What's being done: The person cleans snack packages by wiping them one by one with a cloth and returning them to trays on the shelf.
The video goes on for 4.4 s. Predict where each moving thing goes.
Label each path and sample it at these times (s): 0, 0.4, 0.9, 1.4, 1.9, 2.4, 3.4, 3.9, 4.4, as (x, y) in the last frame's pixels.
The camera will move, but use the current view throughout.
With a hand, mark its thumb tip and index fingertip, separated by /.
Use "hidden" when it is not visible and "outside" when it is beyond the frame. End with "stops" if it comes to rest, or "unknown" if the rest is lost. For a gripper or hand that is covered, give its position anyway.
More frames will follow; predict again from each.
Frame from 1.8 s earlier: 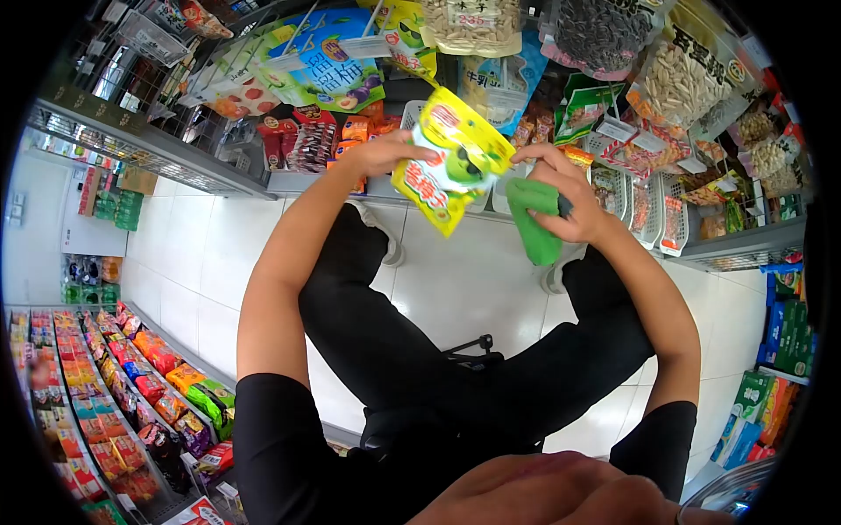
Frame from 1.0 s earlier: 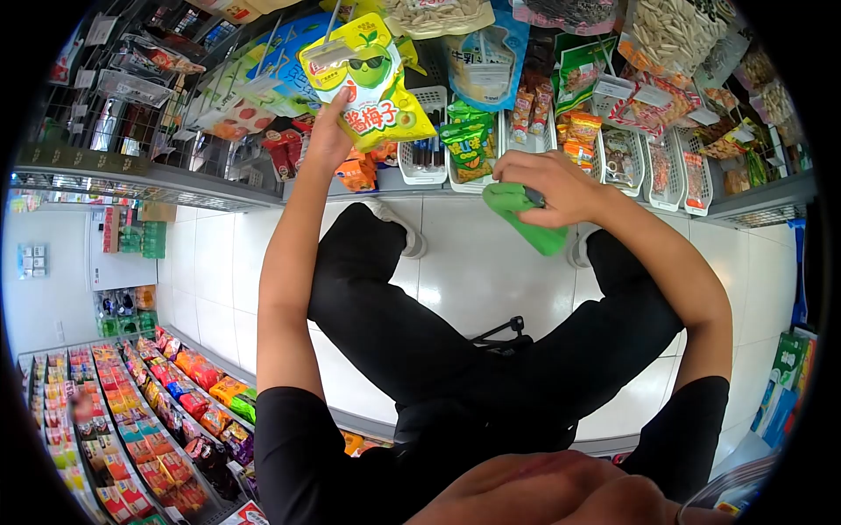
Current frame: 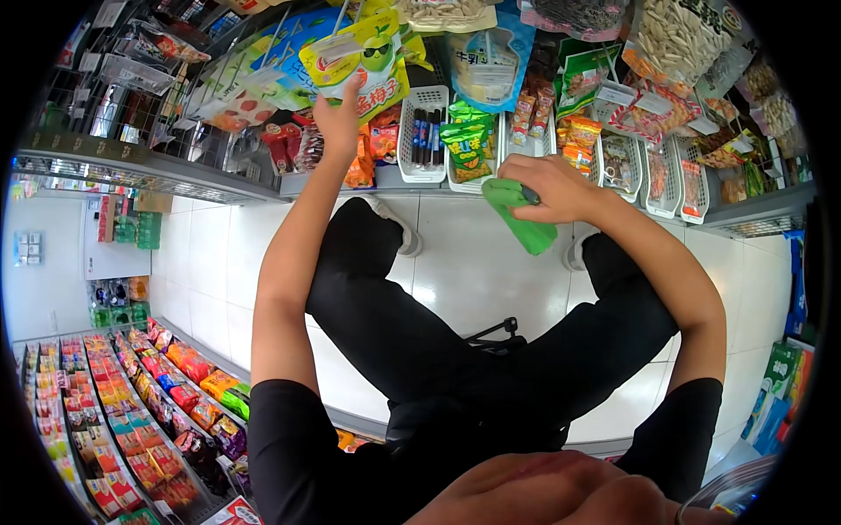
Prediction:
yellow plum snack pouch: (359, 66) (362, 69) (365, 67) (359, 64) (364, 59) (359, 31) (370, 54) stops
green cleaning cloth: (519, 214) (516, 214) (515, 213) (516, 215) (514, 217) (515, 218) (522, 230) stops
blue and green plum snack pouch: (289, 55) (289, 55) (289, 55) (289, 55) (289, 55) (289, 55) (302, 74) (306, 80) (302, 86)
left hand: (358, 79)/(347, 77) (364, 80)/(355, 80) (369, 82)/(364, 77) (342, 79)/(313, 83) (388, 92)/(370, 61) (406, 55)/(377, 21) (322, 105)/(283, 104) (337, 97)/(317, 96) (329, 98)/(325, 96)
right hand: (520, 211)/(509, 184) (516, 212)/(507, 182) (518, 211)/(508, 182) (520, 210)/(509, 185) (516, 215)/(512, 187) (518, 217)/(513, 190) (520, 229)/(513, 204) stops

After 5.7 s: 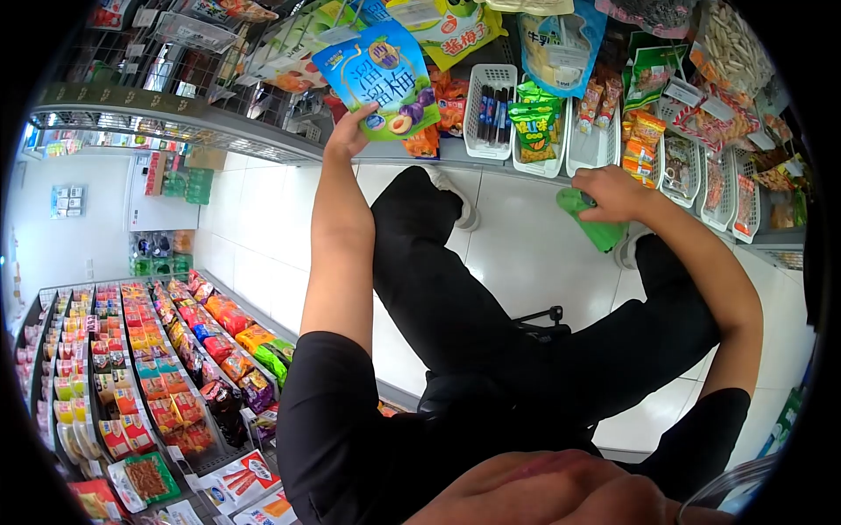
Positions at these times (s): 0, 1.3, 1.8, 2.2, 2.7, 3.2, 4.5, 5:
green cleaning cloth: (590, 220) (594, 219) (588, 199) (602, 152) (608, 158) (607, 167) (595, 152) (570, 192)
blue and green plum snack pouch: (378, 81) (427, 69) (475, 130) (526, 149) (532, 172) (529, 187) (552, 200) (550, 150)
left hand: (375, 104)/(380, 96) (404, 82)/(414, 82) (450, 130)/(454, 127) (515, 151)/(523, 142) (535, 174)/(544, 162) (536, 187)/(545, 178) (570, 194)/(579, 190) (551, 129)/(567, 141)
right hand: (586, 215)/(583, 192) (588, 214)/(585, 190) (582, 181)/(579, 169) (600, 132)/(605, 121) (598, 140)/(613, 123) (594, 152)/(606, 128) (593, 159)/(592, 131) (583, 196)/(569, 173)

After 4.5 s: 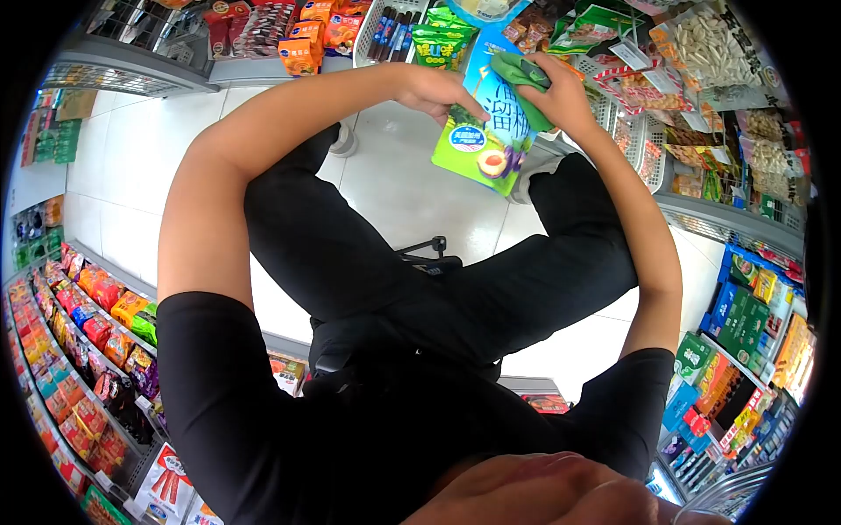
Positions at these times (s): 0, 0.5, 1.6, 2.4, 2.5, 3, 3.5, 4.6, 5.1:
green cleaning cloth: (523, 81) (490, 115) (532, 91) (525, 97) (535, 92) (546, 91) (519, 98) (516, 132) (504, 145)
blue and green plum snack pouch: (489, 115) (488, 65) (497, 85) (485, 56) (482, 55) (485, 99) (482, 124) (458, 144) (460, 144)
left hand: (491, 117)/(496, 116) (476, 51)/(487, 67) (490, 60)/(493, 76) (463, 26)/(474, 37) (457, 28)/(470, 49) (489, 60)/(487, 72) (493, 81)/(491, 96) (474, 122)/(460, 127) (464, 141)/(474, 132)
right hand: (520, 87)/(524, 61) (504, 121)/(492, 96) (526, 87)/(531, 61) (517, 86)/(524, 63) (526, 76)/(539, 58) (538, 73)/(551, 62) (509, 92)/(514, 65) (511, 127)/(503, 106) (503, 151)/(497, 121)

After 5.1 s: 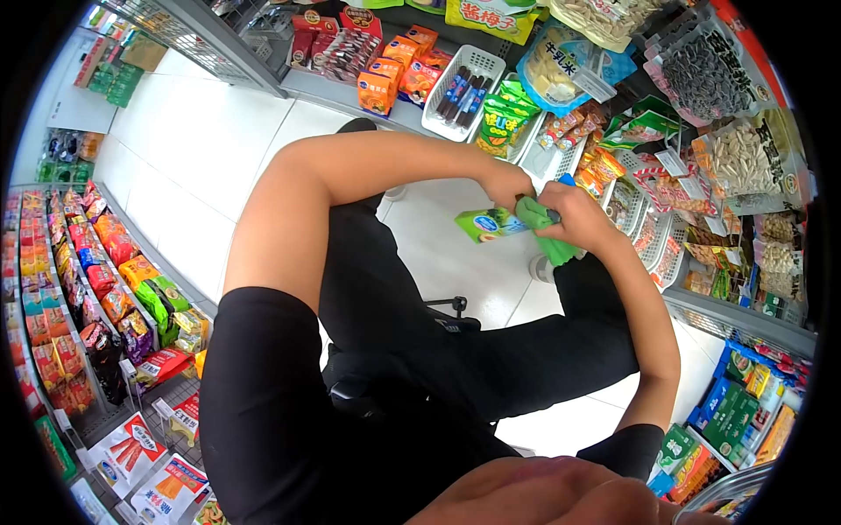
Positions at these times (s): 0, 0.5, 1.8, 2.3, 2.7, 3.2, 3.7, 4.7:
green cleaning cloth: (545, 230) (528, 217) (660, 228) (656, 181) (633, 169) (619, 175) (613, 176) (619, 181)
blue and green plum snack pouch: (506, 219) (508, 188) (572, 161) (556, 136) (551, 157) (549, 184) (543, 212) (539, 177)
left hand: (509, 216)/(519, 209) (444, 166)/(460, 147) (530, 77)/(557, 110) (535, 67)/(574, 102) (557, 82)/(584, 120) (565, 119)/(584, 158) (569, 161)/(577, 197) (568, 102)/(590, 142)
right hand: (543, 235)/(544, 207) (543, 221)/(543, 205) (626, 211)/(663, 197) (672, 172)/(675, 157) (637, 150)/(644, 143) (617, 164)/(630, 146) (612, 160)/(621, 146) (617, 168)/(627, 147)

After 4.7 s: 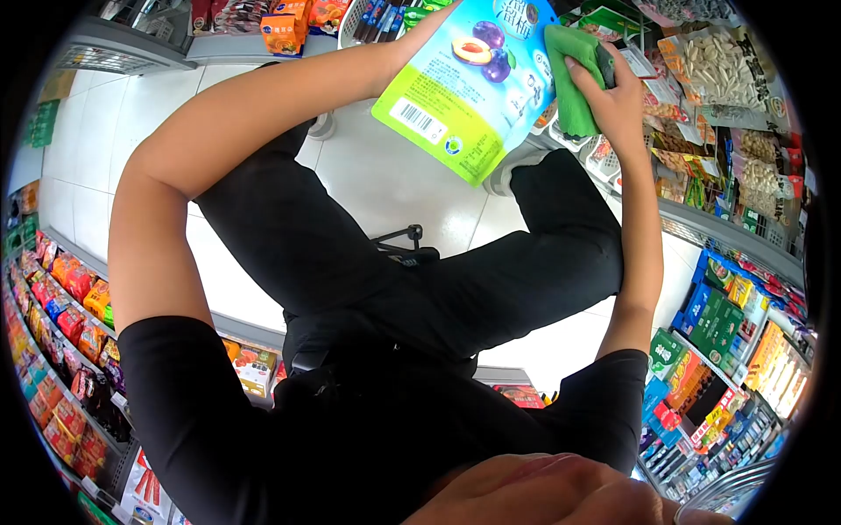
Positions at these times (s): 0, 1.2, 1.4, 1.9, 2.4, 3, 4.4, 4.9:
green cleaning cloth: (574, 79) (563, 75) (533, 92) (475, 124) (488, 119) (503, 95) (549, 75) (510, 115)
blue and green plum snack pouch: (470, 81) (475, 82) (468, 94) (481, 91) (475, 83) (464, 65) (463, 64) (465, 97)
left hand: outside/(532, 36) (489, 1)/(529, 47) (490, 19)/(523, 63) (484, 32)/(512, 84) (478, 7)/(526, 49) outside/(525, 19) outside/(496, 37) (496, 47)/(504, 87)
right hand: (570, 64)/(580, 42) (556, 62)/(566, 39) (531, 89)/(536, 50) (492, 139)/(474, 95) (497, 125)/(487, 83) (512, 94)/(514, 49) (548, 64)/(566, 41) (508, 111)/(509, 83)

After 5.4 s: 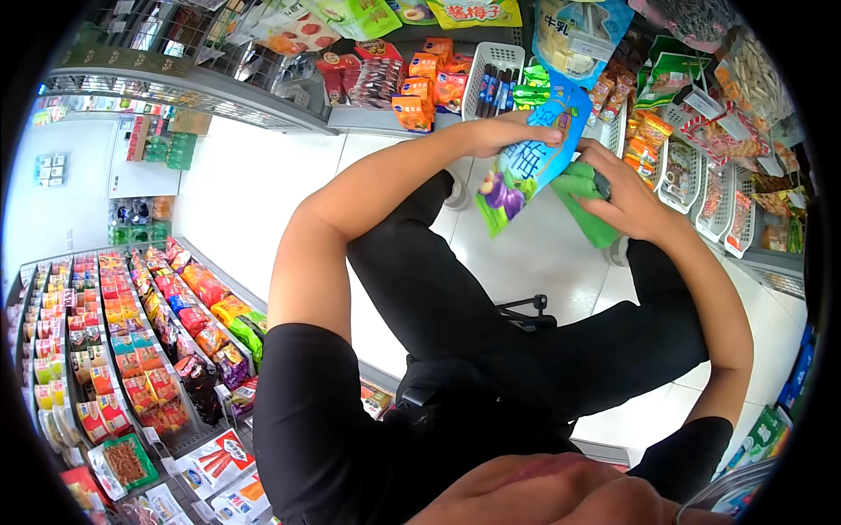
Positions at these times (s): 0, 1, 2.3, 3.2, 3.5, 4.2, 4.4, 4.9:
green cleaning cloth: (585, 201) (592, 205) (600, 196) (606, 207) (617, 221) (637, 204) (632, 199) (610, 145)
blue and green plum snack pouch: (535, 155) (394, 40) (414, 6) outside outside hidden hidden hidden
left hand: (561, 138)/(561, 135) (399, 12)/(379, 13) outside/(348, 10) (426, 33)/(408, 8) (430, 116)/(414, 123) (427, 104)/(417, 103) stops
right hand: (586, 203)/(578, 166) (597, 201)/(587, 168) (595, 191)/(589, 160) (593, 199)/(597, 178) (610, 218)/(609, 202) (643, 200)/(652, 188) (640, 196)/(652, 191) (627, 147)/(637, 166)

